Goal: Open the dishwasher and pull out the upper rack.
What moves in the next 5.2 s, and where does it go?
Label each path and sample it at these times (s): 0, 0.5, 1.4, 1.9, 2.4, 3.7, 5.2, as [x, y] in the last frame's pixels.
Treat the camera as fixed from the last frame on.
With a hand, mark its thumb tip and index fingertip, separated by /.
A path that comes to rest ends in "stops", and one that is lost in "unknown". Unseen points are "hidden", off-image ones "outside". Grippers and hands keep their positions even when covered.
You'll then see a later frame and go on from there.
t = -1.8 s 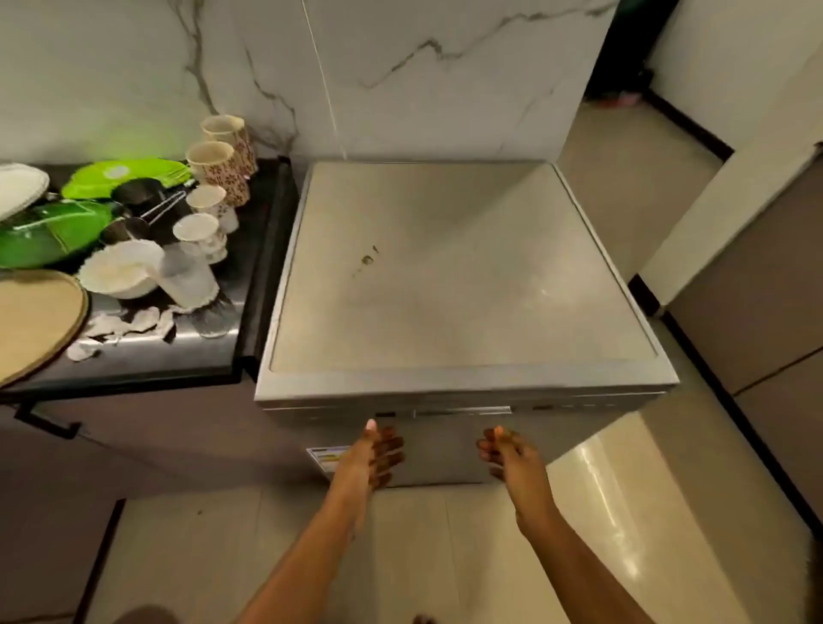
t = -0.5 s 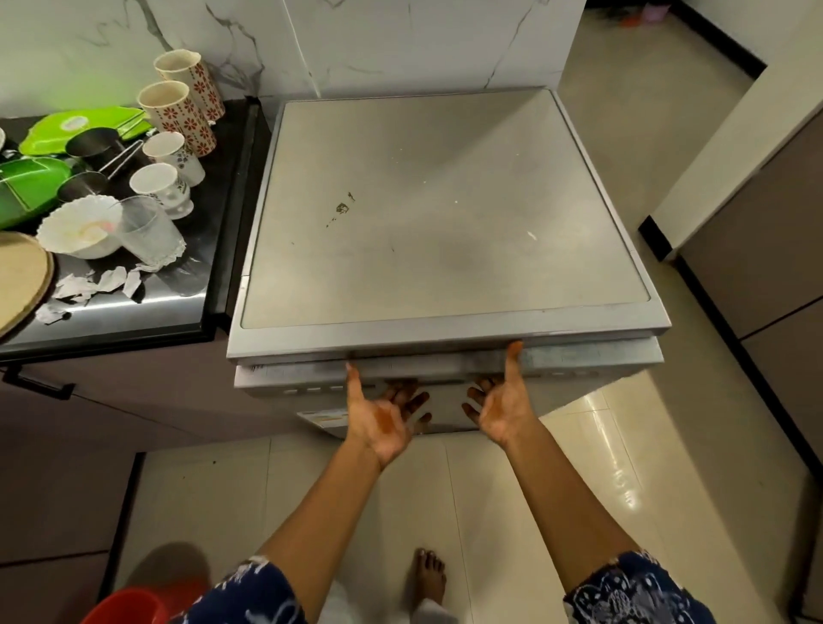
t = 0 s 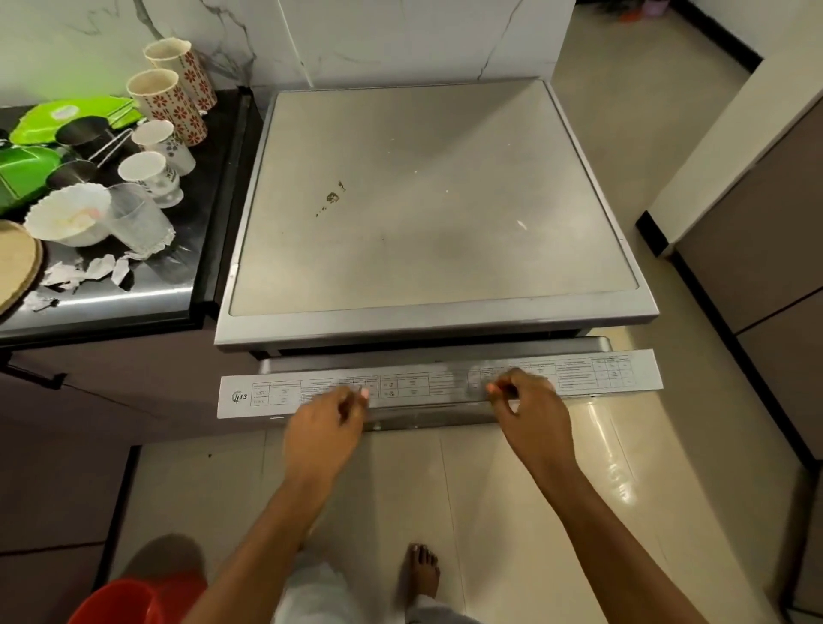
dishwasher door: [440, 390] [440, 400] [441, 550] [436, 528] [434, 516] [438, 538] [438, 538]
upper wire dishwasher rack: hidden [428, 346] [428, 346] hidden hidden [422, 312] [433, 422]
left hand: [368, 390]/[363, 407] [412, 415]/[383, 360] outside outside outside [405, 381]/[391, 347] [410, 582]/[398, 556]
right hand: [490, 387]/[496, 388] [452, 420]/[473, 353] outside outside outside [461, 372]/[467, 337] [495, 559]/[500, 550]

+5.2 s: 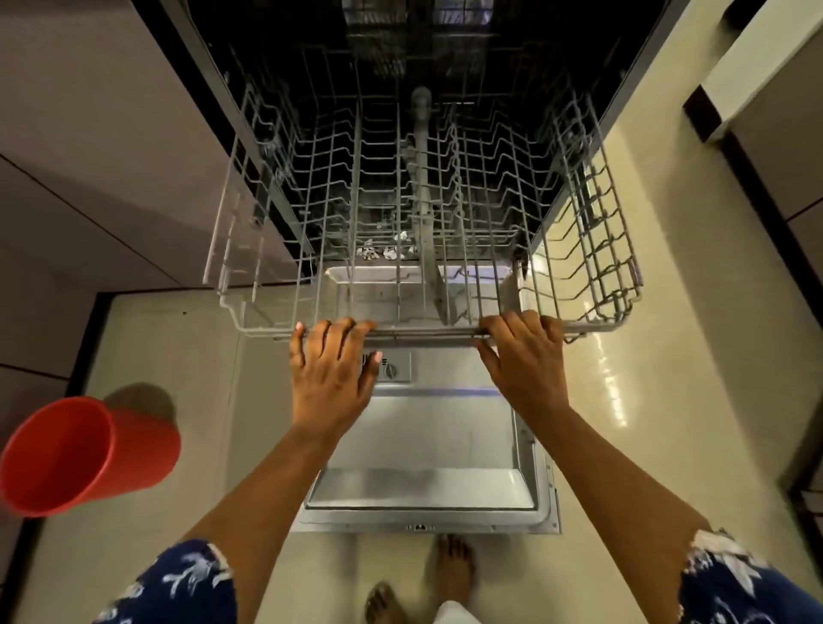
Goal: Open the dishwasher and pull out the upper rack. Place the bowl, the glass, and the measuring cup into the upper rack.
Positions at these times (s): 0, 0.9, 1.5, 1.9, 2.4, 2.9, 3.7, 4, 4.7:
upper wire dishwasher rack: [422, 219] [421, 242] [438, 244] [431, 223] stops
clear drinking glass: hidden hidden outside outside outside outside outside outside [9, 86]
left hand: [374, 353]/[362, 328] [364, 375]/[356, 377] [259, 310]/[262, 279] outside outside outside outside outside outside
right hand: [483, 342]/[491, 329] [471, 378]/[485, 380] [368, 283]/[382, 279] outside outside outside outside outside outside/[25, 25]

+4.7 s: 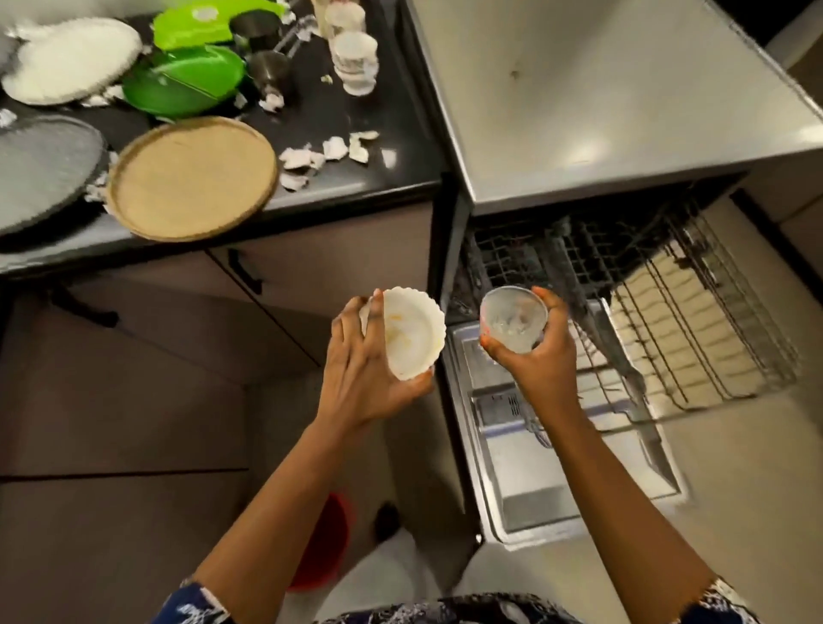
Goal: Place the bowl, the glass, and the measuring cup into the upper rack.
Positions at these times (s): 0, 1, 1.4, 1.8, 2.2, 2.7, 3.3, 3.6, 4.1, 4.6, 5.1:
white scalloped bowl: [406, 332] [588, 388] [588, 379] [585, 379] [580, 381] [600, 390] [666, 369] [717, 361] [674, 370] [657, 374] [656, 374]
clear drinking glass: [513, 319] [626, 380] [598, 374] [594, 377] [598, 377] [611, 374] stops
left hand: [430, 365]/[374, 294] [615, 412]/[548, 366] [613, 400]/[546, 357] [609, 400]/[541, 357] [603, 401]/[534, 362] [626, 417]/[553, 365] [679, 405]/[614, 344] [621, 410]/[582, 382] [610, 411]/[574, 387] stops
right hand: [480, 337]/[532, 289] [636, 401]/[642, 359] [612, 391]/[615, 353] [603, 389]/[598, 351] [608, 396]/[613, 355] [624, 381]/[622, 356] [690, 350]/[628, 360] [726, 342]/[709, 348] [656, 379]/[675, 345] [645, 391]/[657, 354] [650, 399]/[655, 353]

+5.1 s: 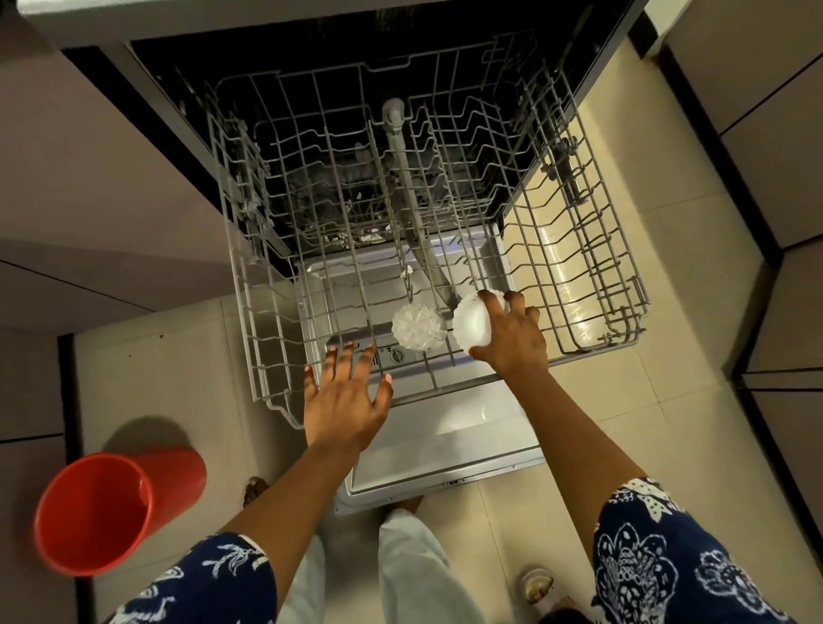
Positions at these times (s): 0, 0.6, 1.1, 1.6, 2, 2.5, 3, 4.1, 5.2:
larger steel measuring cup: hidden hidden hidden outside outside outside outside outside [213, 29]
left hand: [386, 376]/[368, 341] [387, 376]/[368, 342] [327, 364]/[308, 311] outside outside outside outside outside outside
right hand: [473, 353]/[486, 293] [465, 358]/[487, 289] [420, 321]/[435, 263] outside outside outside outside outside [60, 56]/outside

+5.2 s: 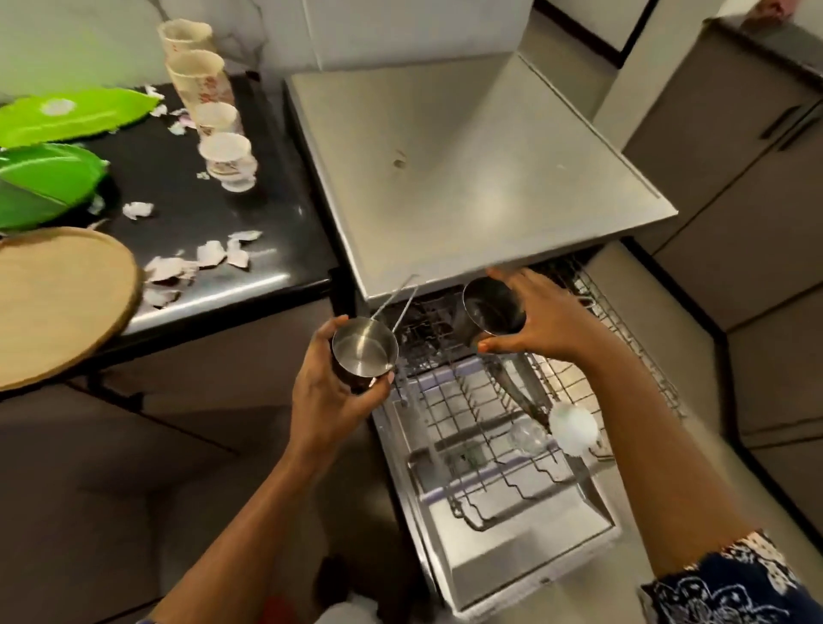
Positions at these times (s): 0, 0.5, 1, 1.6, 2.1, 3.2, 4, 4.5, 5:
larger steel measuring cup: [491, 310] [569, 361] [549, 380] [546, 377] [542, 384] stops
smaller steel measuring cup: [364, 352] [487, 381] [494, 383] [492, 383] [491, 385] [499, 384] [513, 373] [517, 346] [528, 343]
left hand: [394, 378]/[352, 321] [511, 401]/[483, 358] [520, 399]/[487, 363] [515, 397]/[484, 363] [514, 400]/[483, 364] [521, 400]/[492, 365] [541, 385]/[507, 359] [516, 328]/[518, 348] [529, 339]/[525, 343]
right hand: [477, 346]/[483, 267] [561, 363]/[572, 357] [540, 362]/[558, 378] [537, 357]/[558, 380] [557, 364]/[566, 368] [586, 379]/[578, 368] [602, 357]/[585, 334] [572, 332]/[566, 329] [582, 332]/[583, 330]

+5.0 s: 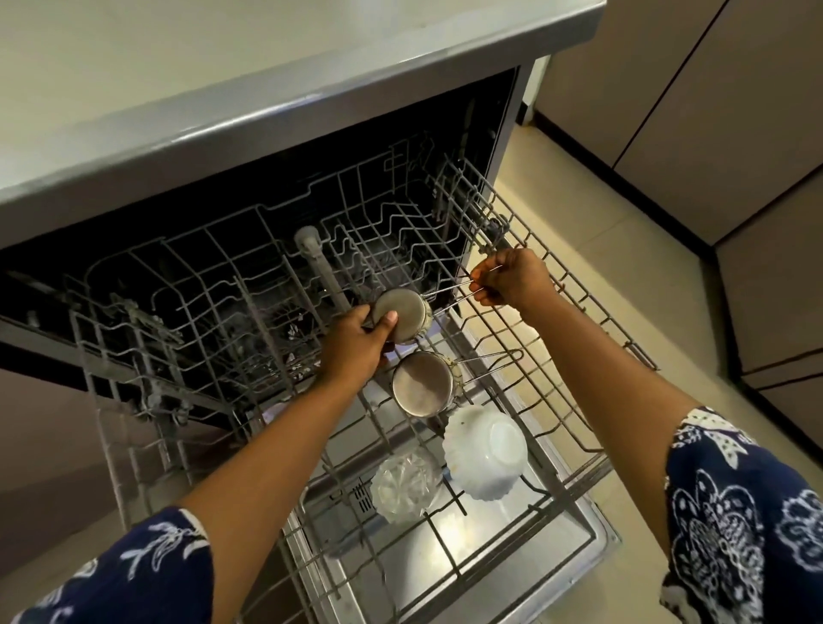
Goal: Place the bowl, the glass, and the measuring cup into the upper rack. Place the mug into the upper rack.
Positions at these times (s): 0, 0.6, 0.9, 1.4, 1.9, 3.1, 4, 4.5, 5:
larger steel measuring cup: [423, 383] [423, 383] [423, 383] [423, 383] [430, 383] [421, 390] outside hidden hidden
left hand: [393, 311]/[391, 318] [410, 331]/[387, 296] [413, 332]/[387, 294] [409, 339]/[392, 295] [442, 419]/[428, 351] [417, 415]/[418, 370] outside outside outside
right hand: [487, 280]/[484, 278] [491, 290]/[478, 291] [476, 296]/[463, 293] [493, 309]/[480, 300] [523, 358]/[517, 353] [486, 363]/[493, 339] outside outside outside

